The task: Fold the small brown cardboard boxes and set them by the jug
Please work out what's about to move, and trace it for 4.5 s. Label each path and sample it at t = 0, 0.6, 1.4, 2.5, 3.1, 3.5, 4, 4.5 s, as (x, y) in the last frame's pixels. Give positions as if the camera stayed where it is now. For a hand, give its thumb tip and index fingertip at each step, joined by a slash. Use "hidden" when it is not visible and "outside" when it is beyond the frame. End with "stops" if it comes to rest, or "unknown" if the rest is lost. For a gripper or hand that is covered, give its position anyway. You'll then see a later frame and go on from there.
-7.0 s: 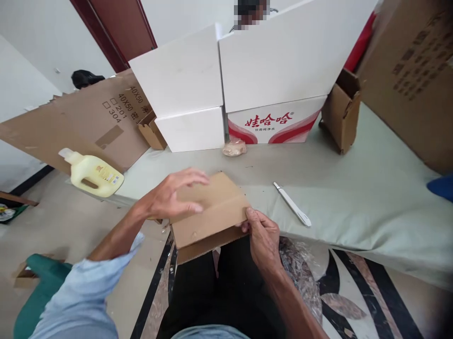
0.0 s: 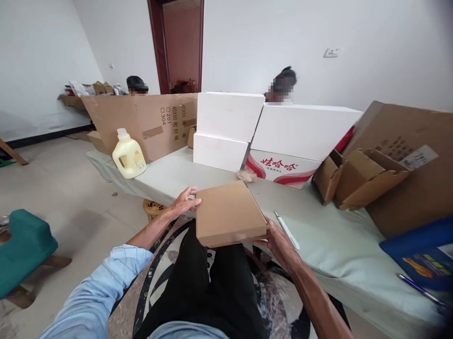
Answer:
white utility knife: (287, 231) (287, 231) (295, 218) (254, 228) (259, 222) (297, 218) (296, 228) (296, 241)
left hand: (203, 200)/(200, 191) (208, 234)/(203, 196) (204, 231)/(200, 194) (206, 232)/(207, 202) (206, 231)/(209, 202) (204, 230)/(205, 201) (202, 230)/(202, 197) (202, 214)/(205, 190)
right hand: (268, 219)/(255, 213) (266, 218)/(259, 221) (295, 224)/(293, 230) (262, 234)/(258, 234) (263, 223)/(260, 225) (296, 221)/(299, 227) (281, 220)/(279, 216) (250, 210)/(251, 204)

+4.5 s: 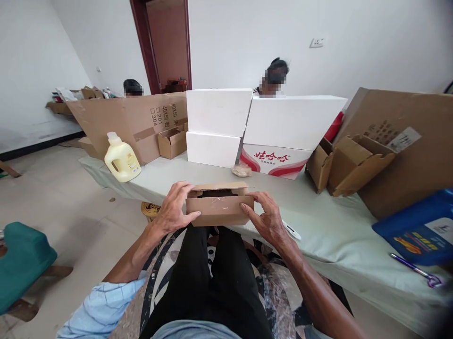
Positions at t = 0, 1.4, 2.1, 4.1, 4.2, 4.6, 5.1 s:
small brown cardboard box: (219, 204) (224, 207) (221, 208) hidden (246, 206) (239, 200) (228, 211)
left hand: (197, 211)/(199, 187) (217, 199)/(218, 204) (214, 205)/(216, 213) (241, 169)/(242, 170) (241, 169)/(243, 169) (243, 183)/(246, 178) (226, 208)/(230, 200)
right hand: (243, 203)/(244, 197) (238, 201)/(238, 204) (237, 202)/(238, 205) unknown

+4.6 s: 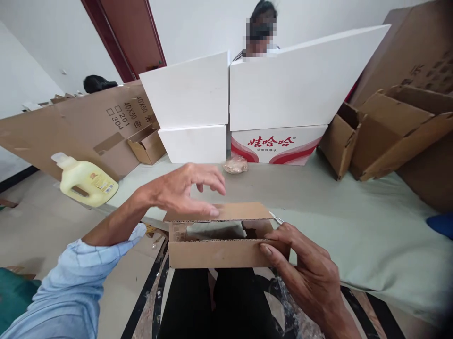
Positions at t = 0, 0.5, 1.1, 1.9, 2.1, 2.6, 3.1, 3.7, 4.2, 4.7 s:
small brown cardboard box: (219, 235) (203, 258) (200, 254) (201, 256) (200, 257) (198, 265) (195, 267) (197, 267) (202, 262) (206, 257)
left hand: (218, 213)/(225, 200) (201, 250)/(205, 238) (197, 237)/(196, 248) (195, 244)/(192, 253) (192, 239)/(190, 253) (187, 238)/(181, 250) (192, 229)/(186, 235) (205, 175)/(204, 180) (235, 162)/(236, 164) (236, 176)/(238, 169)
right hand: (266, 237)/(268, 244) (242, 258)/(237, 244) (230, 249)/(222, 236) (230, 252)/(220, 238) (228, 252)/(219, 235) (228, 259)/(217, 244) (228, 263)/(218, 249) (231, 278)/(221, 263) unknown

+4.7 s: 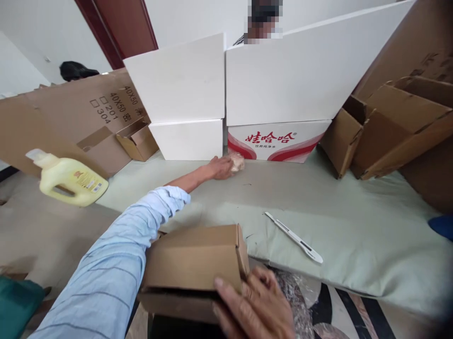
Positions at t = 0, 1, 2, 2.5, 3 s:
small brown cardboard box: (195, 271) (184, 259) (191, 256) (207, 246) (193, 249)
left hand: (232, 174)/(234, 166) (157, 288)/(174, 242) (151, 271)/(146, 230) (174, 225)/(148, 204) (169, 219)/(148, 198)
right hand: (223, 291)/(214, 277) (220, 266)/(215, 246) (220, 275)/(225, 246) (253, 255)/(274, 216) (241, 295)/(259, 306)

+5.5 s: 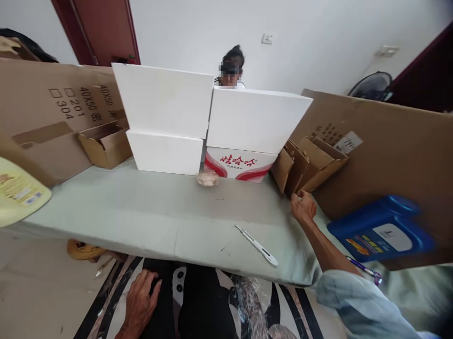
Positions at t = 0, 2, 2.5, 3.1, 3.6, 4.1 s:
small brown cardboard box: (106, 146) (92, 167) (149, 230) (194, 244) (185, 240) (182, 251)
white utility knife: (258, 246) (258, 246) (258, 246) (258, 246) (258, 246) (252, 231)
left hand: (158, 279)/(159, 278) (74, 174)/(71, 179) (104, 236)/(93, 244) (157, 301)/(159, 225) (155, 279)/(153, 236) (142, 283)/(151, 232)
right hand: (292, 193)/(291, 195) (253, 226)/(254, 227) (229, 236)/(231, 217) (232, 244)/(223, 240) (227, 252)/(219, 249) (243, 234)/(246, 230)

